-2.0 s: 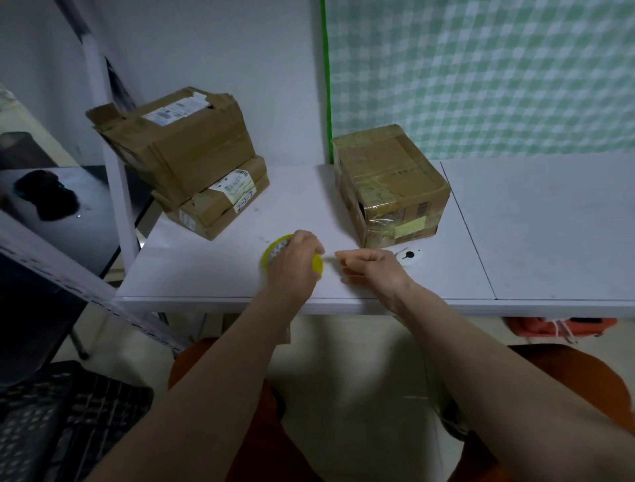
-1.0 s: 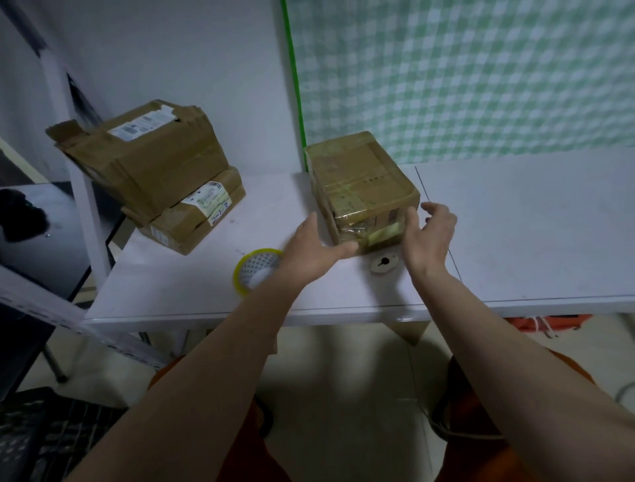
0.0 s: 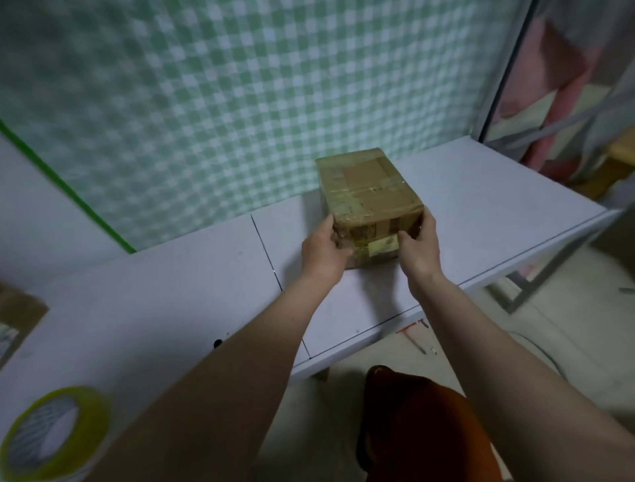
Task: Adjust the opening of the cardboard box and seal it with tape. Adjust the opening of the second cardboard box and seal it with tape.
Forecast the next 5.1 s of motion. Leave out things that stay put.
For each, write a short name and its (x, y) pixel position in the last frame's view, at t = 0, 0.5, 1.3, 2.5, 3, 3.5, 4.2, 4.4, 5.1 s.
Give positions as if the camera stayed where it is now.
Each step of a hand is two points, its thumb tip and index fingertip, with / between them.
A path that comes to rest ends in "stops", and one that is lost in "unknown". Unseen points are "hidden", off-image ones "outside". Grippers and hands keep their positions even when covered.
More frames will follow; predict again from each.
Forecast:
cardboard box with white shipping label and torn corners: outside outside outside (175, 268) (186, 278) (182, 292) (198, 299) (208, 295) (210, 297)
left hand: (348, 256)/(345, 218) (278, 294)/(271, 275) outside outside (44, 339)/(9, 331) outside/(9, 356) (22, 393)/(26, 433) (7, 400)/(36, 416) outside/(36, 412)
right hand: (403, 237)/(412, 203) (341, 278)/(340, 276) outside (140, 340)/(133, 314) (199, 342)/(202, 307) (159, 358)/(157, 336) (143, 349)/(113, 331) (61, 414)/(73, 412) (48, 443)/(49, 431)

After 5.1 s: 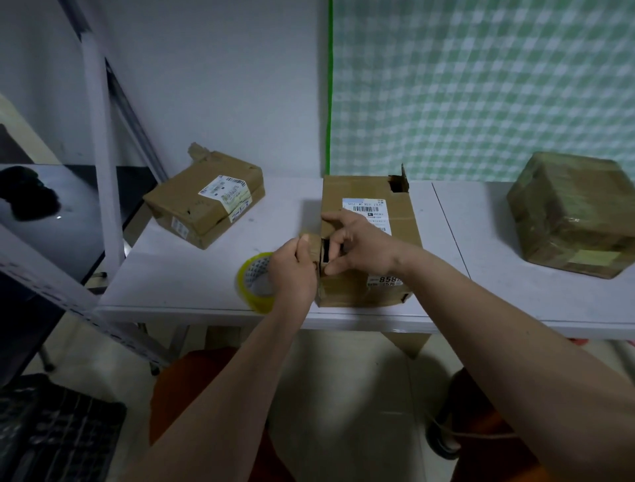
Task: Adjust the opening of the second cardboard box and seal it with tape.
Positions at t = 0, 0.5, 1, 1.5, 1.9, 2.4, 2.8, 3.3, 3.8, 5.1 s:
left hand: (298, 234)/(310, 254) (305, 234)/(312, 260) (303, 234)/(308, 259) (326, 246)/(323, 239) (330, 257)/(329, 247) (326, 253)/(332, 246) (332, 258)/(334, 249) (336, 261)/(336, 254) (326, 278)/(325, 253) (349, 285)/(349, 230)
right hand: (325, 276)/(329, 268) (338, 247)/(344, 239) (333, 227)/(323, 223) (330, 232)/(330, 235) (350, 227)/(348, 233) (348, 234)/(345, 243) (349, 237)/(348, 243) (350, 240)/(349, 245) (352, 240)/(350, 246) (352, 251)/(352, 224)

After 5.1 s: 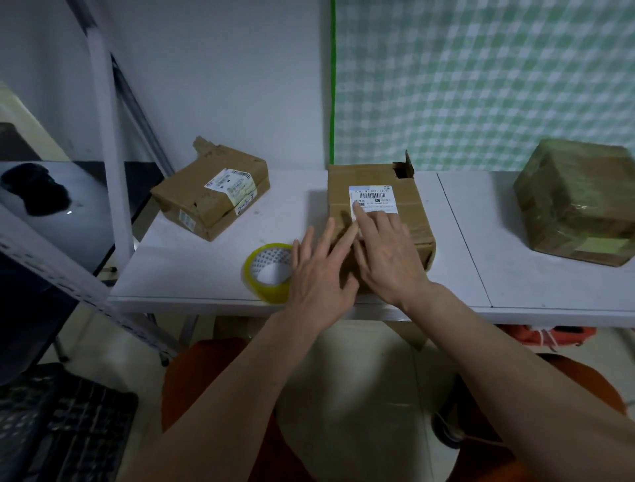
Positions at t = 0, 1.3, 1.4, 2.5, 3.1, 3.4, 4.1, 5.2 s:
yellow tape roll: (272, 271) (265, 252) (275, 252) (306, 269) (291, 251) (303, 228) (311, 220) (313, 220)
left hand: (354, 273)/(354, 218) (273, 280)/(267, 271) (280, 282)/(276, 269) (310, 257)/(320, 232) (287, 237)/(296, 230) (288, 241)/(295, 249) (301, 251)/(316, 256) (304, 203)/(319, 199)
right hand: (357, 239)/(357, 213) (300, 247)/(296, 217) (290, 249)/(291, 217) (333, 226)/(332, 233) (336, 207)/(329, 157) (338, 222)/(311, 183) (315, 181)/(317, 214) (312, 214)/(298, 218)

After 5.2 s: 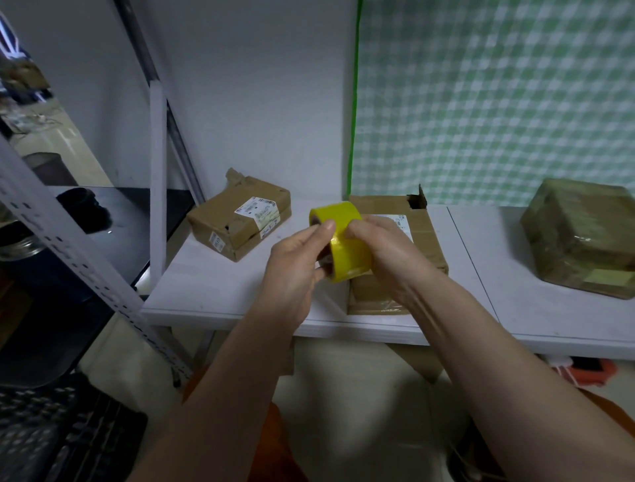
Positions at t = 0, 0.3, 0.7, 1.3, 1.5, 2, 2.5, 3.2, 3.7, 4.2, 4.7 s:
yellow tape roll: (340, 241) (329, 235) (328, 235) (322, 245) (320, 250) (323, 270) (319, 269) (321, 269) (318, 267) (319, 273) (321, 277)
left hand: (333, 225)/(346, 223) (329, 221)/(340, 221) (325, 219)/(336, 224) (317, 218)/(329, 233) (321, 217)/(317, 249) (331, 229)/(322, 260) (324, 224)/(317, 246) (331, 229)/(324, 250) (323, 222)/(322, 244) (331, 233)/(321, 251) (335, 236)/(327, 255)
right hand: (341, 235)/(326, 239) (336, 232)/(328, 245) (333, 232)/(325, 243) (335, 237)/(329, 222) (333, 244)/(332, 241) (339, 256)/(340, 256) (334, 254)/(332, 251) (336, 250)/(338, 251) (332, 254)/(329, 236) (334, 248)/(335, 249) (341, 256)/(345, 255)

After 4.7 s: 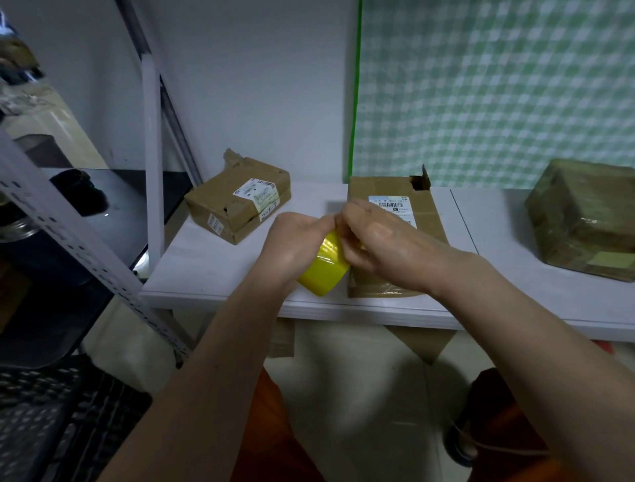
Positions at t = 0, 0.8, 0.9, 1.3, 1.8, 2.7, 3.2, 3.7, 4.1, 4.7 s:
yellow tape roll: (321, 258) (322, 257) (323, 256) (332, 249) (330, 253) (328, 259) (339, 254) (345, 253) (353, 253) (351, 257)
left hand: (336, 216)/(327, 236) (332, 208)/(322, 228) (332, 201)/(322, 231) (358, 258)/(345, 214) (354, 238)/(345, 215) (322, 205)/(335, 215) (308, 223)/(334, 210) (310, 223)/(312, 220) (316, 238)/(314, 219) (331, 215)/(336, 180)
right hand: (342, 236)/(346, 236) (344, 232)/(345, 237) (348, 228)/(350, 232) (353, 210)/(351, 212) (355, 206)/(352, 210) (364, 173)/(360, 192) (332, 237)/(341, 245) (340, 230)/(339, 239) (348, 228)/(347, 237) (338, 234)/(350, 250)

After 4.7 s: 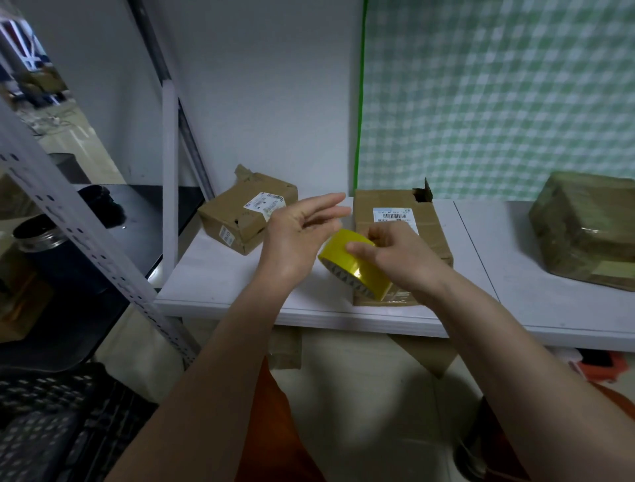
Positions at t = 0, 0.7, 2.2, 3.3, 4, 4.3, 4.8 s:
yellow tape roll: (355, 264) (355, 259) (351, 254) (417, 313) (405, 324) (399, 316) (382, 308)
left hand: (336, 225)/(340, 192) (319, 222)/(311, 223) (318, 233)/(316, 232) (362, 252)/(360, 252) (358, 258)/(355, 259) (356, 236)/(350, 235) (369, 223)/(353, 214)
right hand: (343, 242)/(354, 257) (342, 241)/(350, 253) (351, 255)/(352, 252) (398, 285)/(404, 294) (390, 307)/(400, 324) (388, 285)/(388, 306) (373, 284)/(369, 294)

